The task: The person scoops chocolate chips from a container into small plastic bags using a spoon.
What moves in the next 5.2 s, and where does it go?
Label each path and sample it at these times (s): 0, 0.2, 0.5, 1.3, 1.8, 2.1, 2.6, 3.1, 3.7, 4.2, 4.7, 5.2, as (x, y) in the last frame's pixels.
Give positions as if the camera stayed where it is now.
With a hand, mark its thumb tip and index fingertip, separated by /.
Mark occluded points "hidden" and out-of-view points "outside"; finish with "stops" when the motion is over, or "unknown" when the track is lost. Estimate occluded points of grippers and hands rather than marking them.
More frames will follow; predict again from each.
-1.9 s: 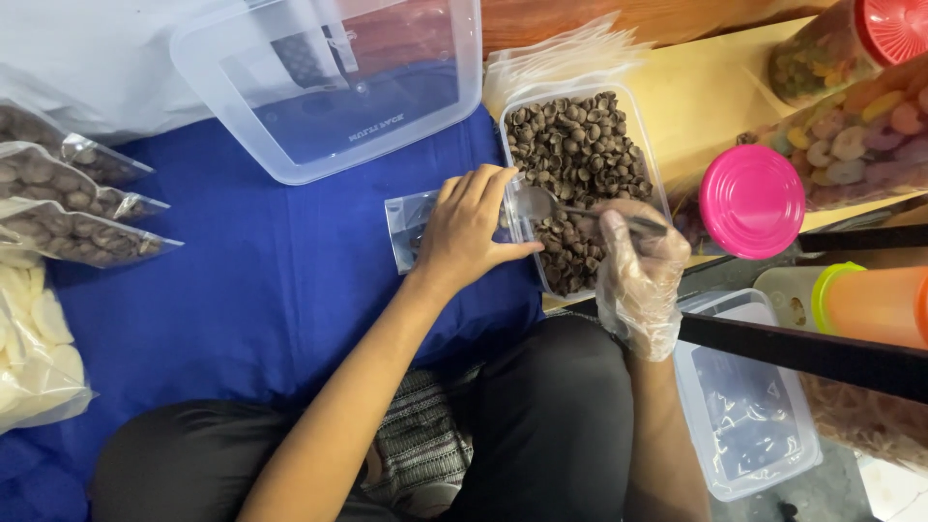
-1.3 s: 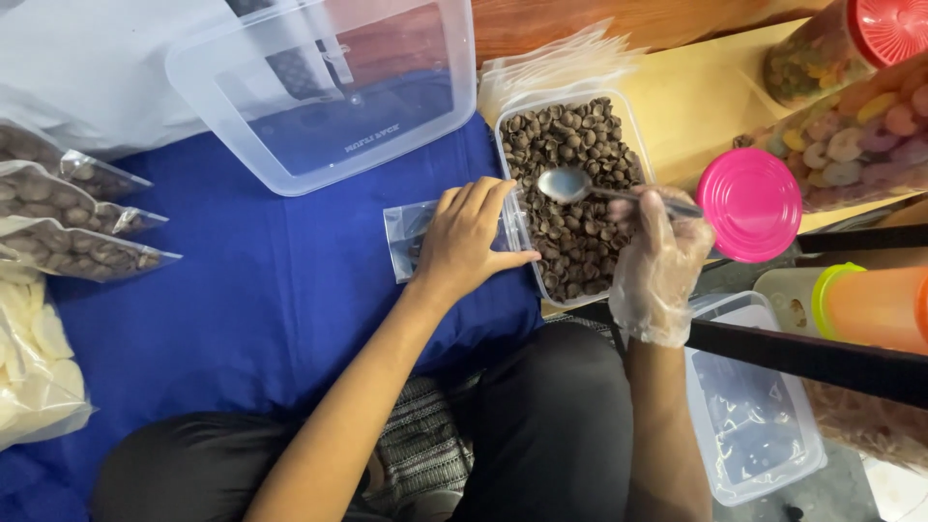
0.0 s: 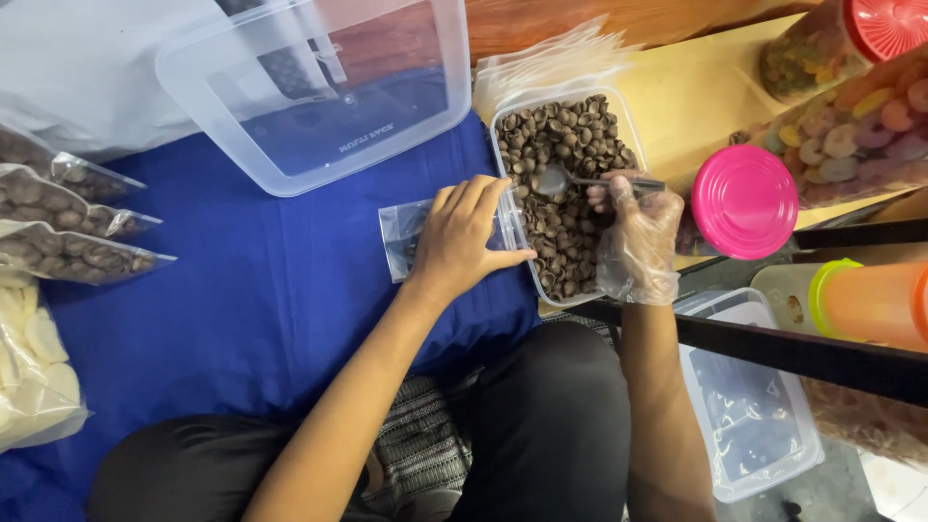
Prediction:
metal spoon: (589, 181) (587, 183) (583, 189) (598, 170) (593, 168) (587, 175) (583, 177) (579, 187) (584, 189) (596, 189) (562, 210) (587, 202)
right hand: (612, 177)/(601, 177) (605, 180)/(596, 181) (603, 181)/(594, 182) (617, 168)/(611, 165) (615, 166)/(607, 164) (607, 170)/(601, 170) (597, 175)/(587, 173) (597, 177)/(588, 180) (600, 179)/(592, 181) (620, 177)/(611, 180) (569, 203)/(563, 204) (611, 194)/(601, 196)

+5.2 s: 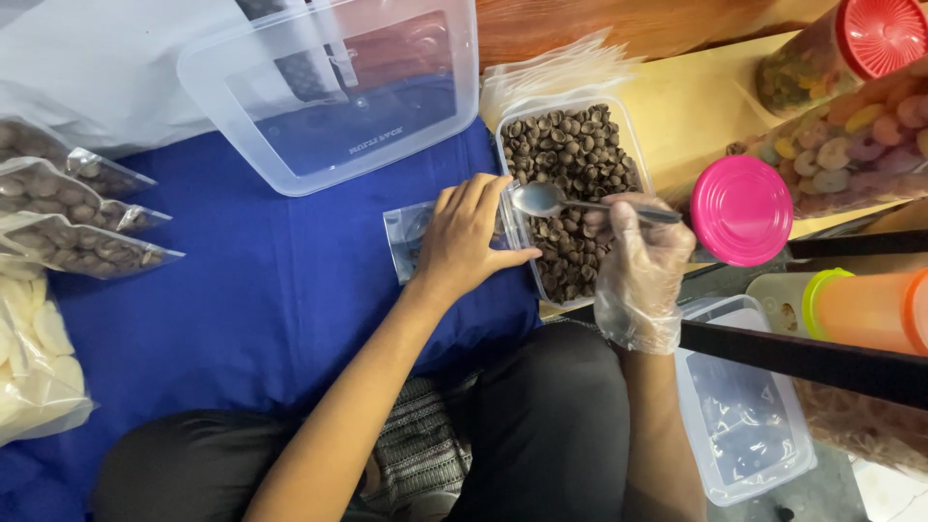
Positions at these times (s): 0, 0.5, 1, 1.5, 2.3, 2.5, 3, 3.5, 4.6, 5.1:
metal spoon: (590, 206) (558, 223) (583, 214) (563, 221) (564, 222) (582, 218) (599, 163) (583, 179) (606, 190) (566, 214)
right hand: (614, 198)/(604, 201) (565, 215)/(561, 218) (606, 211)/(589, 211) (576, 216)/(571, 220) (578, 217)/(570, 221) (606, 208)/(597, 209) (610, 167)/(608, 160) (595, 179)/(587, 175) (627, 182)/(619, 182) (570, 210)/(568, 208)

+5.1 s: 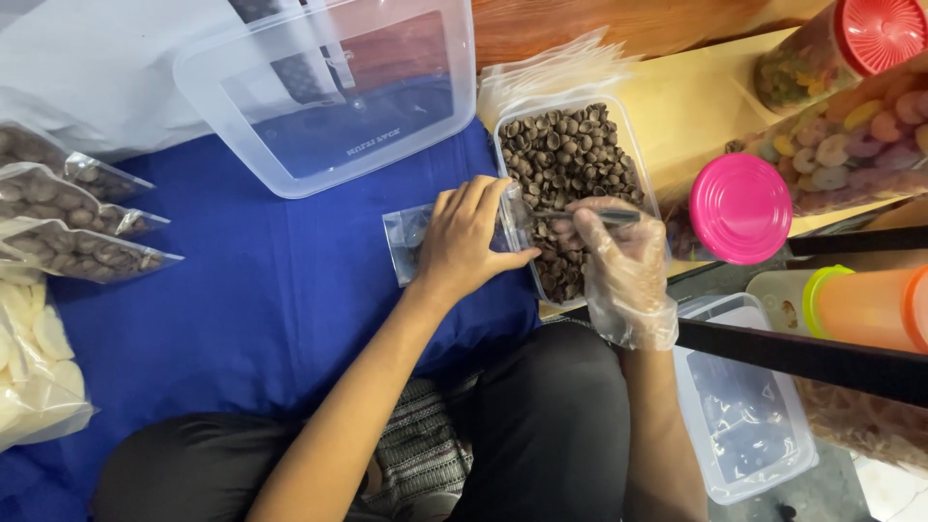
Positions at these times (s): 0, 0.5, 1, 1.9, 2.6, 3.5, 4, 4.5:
metal spoon: (564, 215) (589, 211) (575, 218) (577, 214) (584, 214) (581, 219) (604, 205) (587, 205)
right hand: (568, 210)/(566, 208) (611, 203)/(607, 203) (582, 213)/(576, 216) (589, 208)/(584, 213) (603, 208)/(599, 209) (602, 217)/(592, 218) (613, 201)/(605, 204) (599, 196)/(592, 200)

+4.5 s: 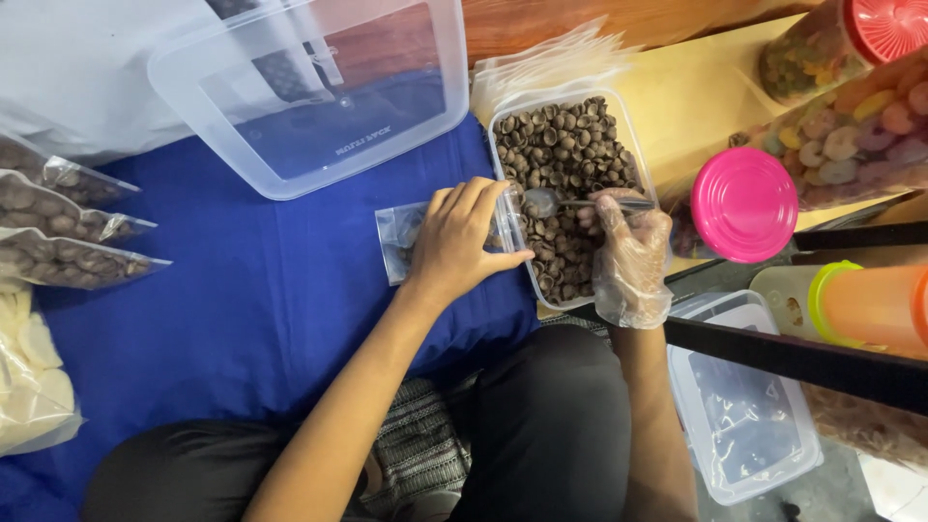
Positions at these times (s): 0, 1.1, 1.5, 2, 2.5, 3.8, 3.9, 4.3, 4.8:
metal spoon: (584, 203) (570, 203) (576, 204) (587, 201) (596, 213) (570, 230) (579, 227) (571, 225) (568, 221)
right hand: (597, 194)/(590, 198) (578, 195)/(576, 198) (588, 194)/(583, 196) (604, 194)/(599, 195) (620, 201)/(612, 202) (574, 223)/(570, 229) (589, 220)/(583, 227) (583, 216)/(579, 222) (580, 214)/(575, 218)

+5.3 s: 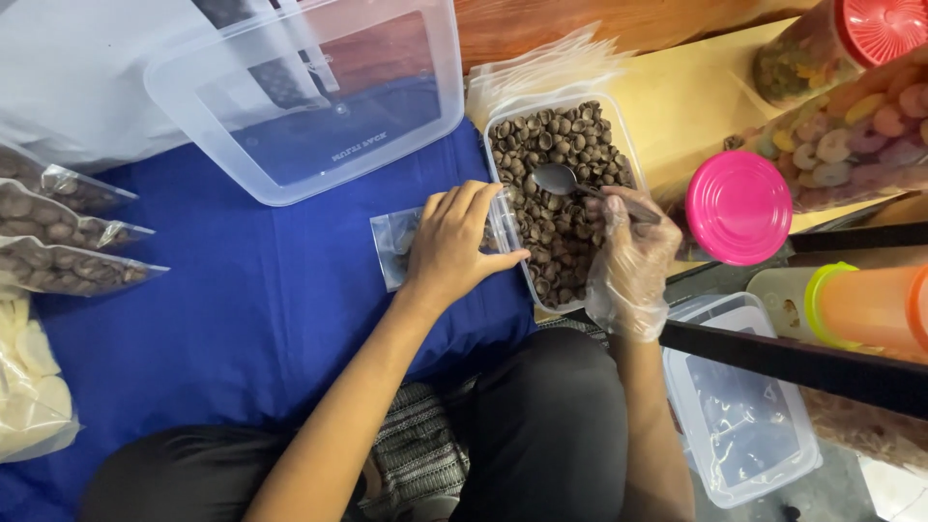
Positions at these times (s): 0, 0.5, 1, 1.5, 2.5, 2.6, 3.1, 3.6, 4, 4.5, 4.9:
metal spoon: (593, 193) (582, 195) (567, 205) (575, 198) (576, 189) (582, 185) (584, 190) (579, 187) (593, 189) (587, 190) (565, 195)
right hand: (604, 194)/(601, 190) (591, 194)/(586, 191) (577, 195)/(574, 197) (587, 192)/(583, 190) (581, 191)/(577, 185) (590, 188)/(586, 180) (595, 190)/(588, 185) (591, 184)/(587, 183) (598, 187)/(590, 185) (602, 186)/(599, 186) (574, 191)/(568, 189)

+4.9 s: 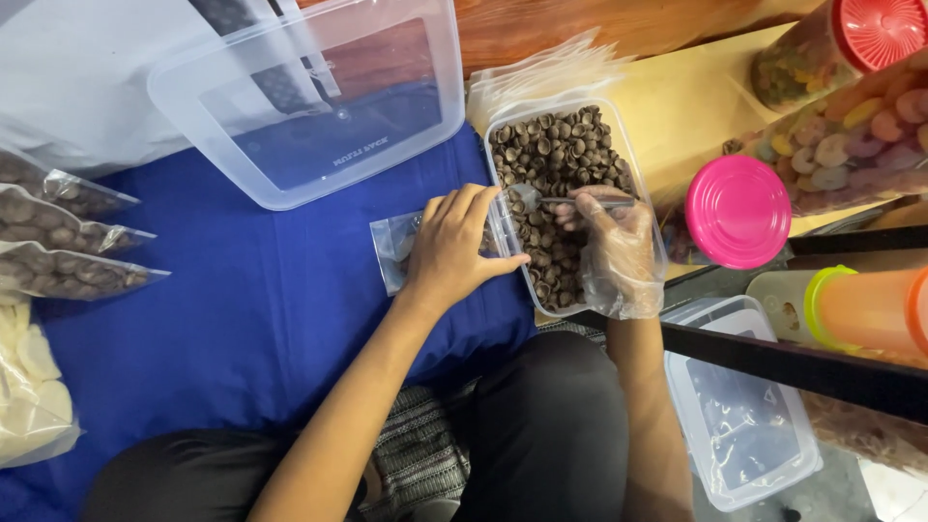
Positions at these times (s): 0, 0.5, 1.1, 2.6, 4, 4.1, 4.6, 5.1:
metal spoon: (566, 200) (599, 210) (587, 222) (579, 192) (575, 205) (583, 205) (567, 226) (563, 235)
right hand: (575, 196)/(568, 194) (616, 202)/(610, 200) (607, 216)/(597, 217) (587, 192)/(582, 187) (590, 199)/(582, 196) (600, 201)/(592, 198) (565, 231)/(563, 224) (572, 232)/(568, 229)

